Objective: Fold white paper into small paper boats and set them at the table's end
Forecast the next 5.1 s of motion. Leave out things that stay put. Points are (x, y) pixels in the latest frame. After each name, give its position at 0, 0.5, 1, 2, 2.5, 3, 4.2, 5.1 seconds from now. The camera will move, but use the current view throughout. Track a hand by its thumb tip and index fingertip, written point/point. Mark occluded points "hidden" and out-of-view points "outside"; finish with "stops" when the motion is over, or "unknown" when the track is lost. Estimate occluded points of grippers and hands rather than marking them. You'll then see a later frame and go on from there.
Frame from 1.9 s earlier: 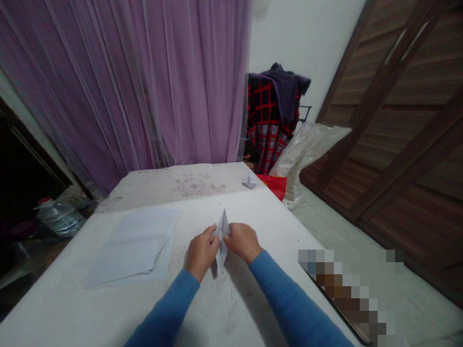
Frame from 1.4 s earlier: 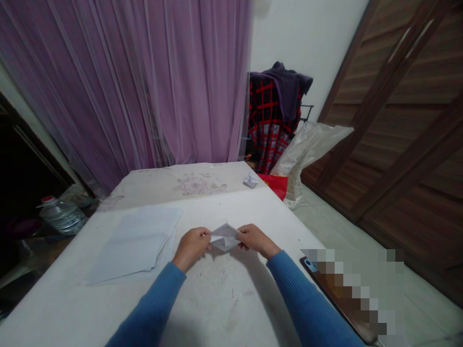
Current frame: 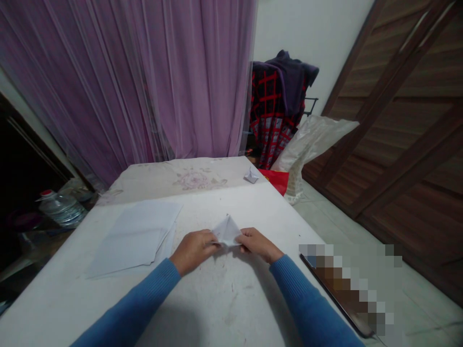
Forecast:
folded white paper: (227, 233) (220, 242) (220, 244) (224, 236) (221, 237) (221, 240) (214, 236) (219, 241)
left hand: (216, 247)/(219, 249) (220, 245)/(215, 245) (210, 243)/(210, 238) (218, 228)/(219, 222) (215, 226)/(218, 222) (215, 228)/(219, 225) (209, 228)/(210, 225) (222, 220)/(220, 224)
right hand: (236, 239)/(236, 248) (230, 241)/(230, 246) (234, 244)/(231, 234) (225, 225)/(222, 227) (222, 222)/(224, 231) (225, 224)/(228, 232) (223, 257)/(219, 257) (229, 238)/(228, 223)

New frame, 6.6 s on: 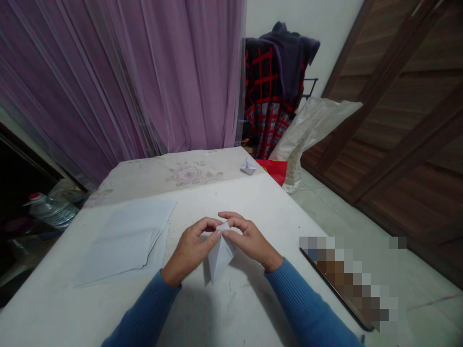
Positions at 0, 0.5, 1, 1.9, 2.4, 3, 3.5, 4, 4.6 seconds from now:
folded white paper: (220, 254) (222, 259) (225, 261) (226, 258) (222, 246) (220, 247) stops
left hand: (221, 231)/(222, 230) (217, 231)/(219, 232) (220, 235)/(222, 237) (224, 237)/(220, 241) (223, 238)/(224, 240) (203, 246)/(208, 236) (207, 244)/(206, 246) (198, 238)/(199, 244) (199, 242)/(200, 242)
right hand: (221, 232)/(223, 235) (223, 231)/(226, 237) (223, 233)/(223, 237) (224, 234)/(222, 240) (233, 231)/(233, 225) (240, 231)/(233, 224) (237, 232)/(234, 235) (242, 234)/(242, 237) (242, 237)/(243, 239)

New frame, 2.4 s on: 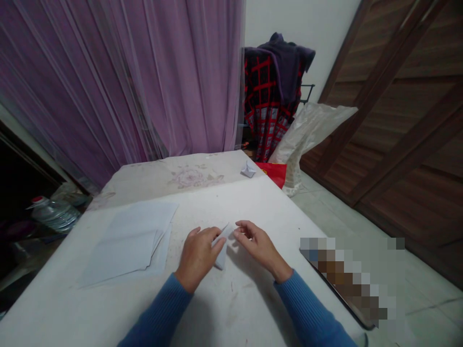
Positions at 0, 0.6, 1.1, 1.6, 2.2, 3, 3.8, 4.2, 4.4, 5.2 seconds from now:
left hand: (225, 239)/(226, 241) (205, 247)/(210, 237) (209, 246)/(208, 248) (200, 240)/(202, 245) (201, 244)/(202, 244) (201, 242)/(199, 246) (213, 262)/(207, 249) (215, 266)/(207, 246) (215, 266)/(207, 245) (223, 276)/(218, 246)
right hand: (235, 232)/(234, 227) (241, 233)/(234, 226) (238, 233)/(236, 237) (243, 236)/(243, 239) (243, 239)/(244, 241) (246, 237)/(244, 237) (240, 249)/(237, 245) (240, 256)/(237, 242) (239, 258)/(240, 240) (226, 267)/(234, 243)

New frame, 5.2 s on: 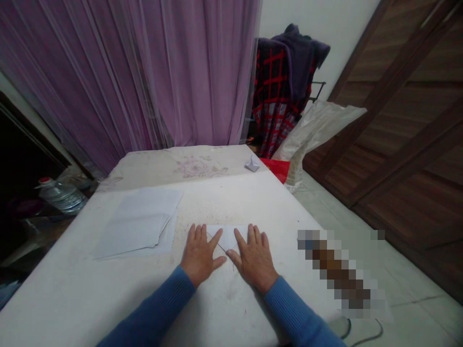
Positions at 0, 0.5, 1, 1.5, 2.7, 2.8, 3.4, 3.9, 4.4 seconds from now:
folded white paper: (226, 236) (226, 238) (227, 238) (227, 239) (228, 236) (227, 236) (225, 238) (230, 224) (233, 236)
left hand: (224, 258)/(221, 231) (228, 259)/(227, 233) (223, 263)/(225, 238) (221, 266)/(224, 239) (219, 259)/(226, 242) (217, 258)/(223, 242) (216, 245)/(214, 233) (226, 228)/(221, 219) (227, 229)/(224, 216)
right hand: (228, 250)/(236, 230) (229, 252)/(238, 231) (230, 254)/(237, 232) (230, 256)/(237, 234) (243, 249)/(237, 242) (247, 234)/(243, 228) (242, 237)/(241, 238) (239, 241)/(235, 244) (238, 240)/(231, 237)

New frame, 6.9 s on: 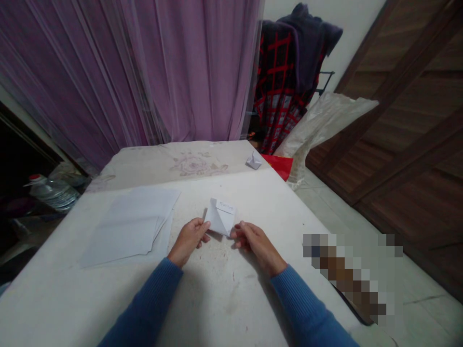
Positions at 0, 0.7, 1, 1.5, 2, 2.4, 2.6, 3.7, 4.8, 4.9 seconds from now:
folded white paper: (221, 218) (223, 225) (225, 227) (231, 226) (231, 228) (232, 227) (235, 230) (229, 238) stops
left hand: (213, 223)/(208, 228) (211, 217)/(210, 217) (224, 216)/(218, 221) (234, 219)/(221, 226) (232, 220)/(220, 230) (216, 206)/(215, 198) (216, 225)/(214, 215) (216, 232)/(217, 232) stops
right hand: (237, 220)/(232, 228) (237, 237)/(237, 248) (239, 237)/(238, 245) (243, 238)/(236, 239) (242, 237)/(236, 239) (246, 237)/(245, 252) (254, 237)/(254, 246) (242, 231)/(242, 237) (242, 233)/(245, 240) (242, 233)/(245, 240)

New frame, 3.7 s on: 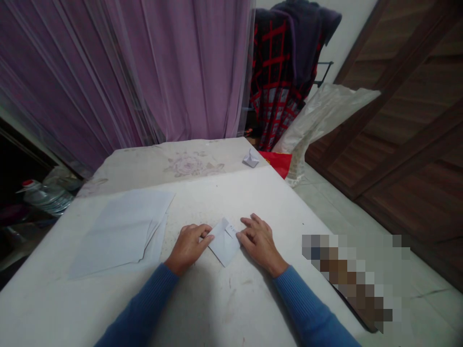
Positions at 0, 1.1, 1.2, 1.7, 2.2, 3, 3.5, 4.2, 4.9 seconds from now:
folded white paper: (225, 242) (224, 244) (224, 243) (223, 244) (224, 243) (225, 244) (216, 229) stops
left hand: (212, 236)/(212, 235) (212, 237)/(212, 235) (211, 238)/(211, 234) (210, 239)/(210, 235) (211, 240)/(208, 239) (209, 239)/(207, 239) (209, 230)/(204, 224) (203, 231)/(205, 234) (200, 230)/(201, 233)
right hand: (239, 234)/(239, 240) (239, 236)/(242, 244) (239, 236)/(242, 243) (238, 236)/(242, 244) (238, 239)/(241, 238) (236, 233)/(237, 231) (219, 226)/(214, 213) (219, 234)/(214, 219) (219, 235)/(213, 219)

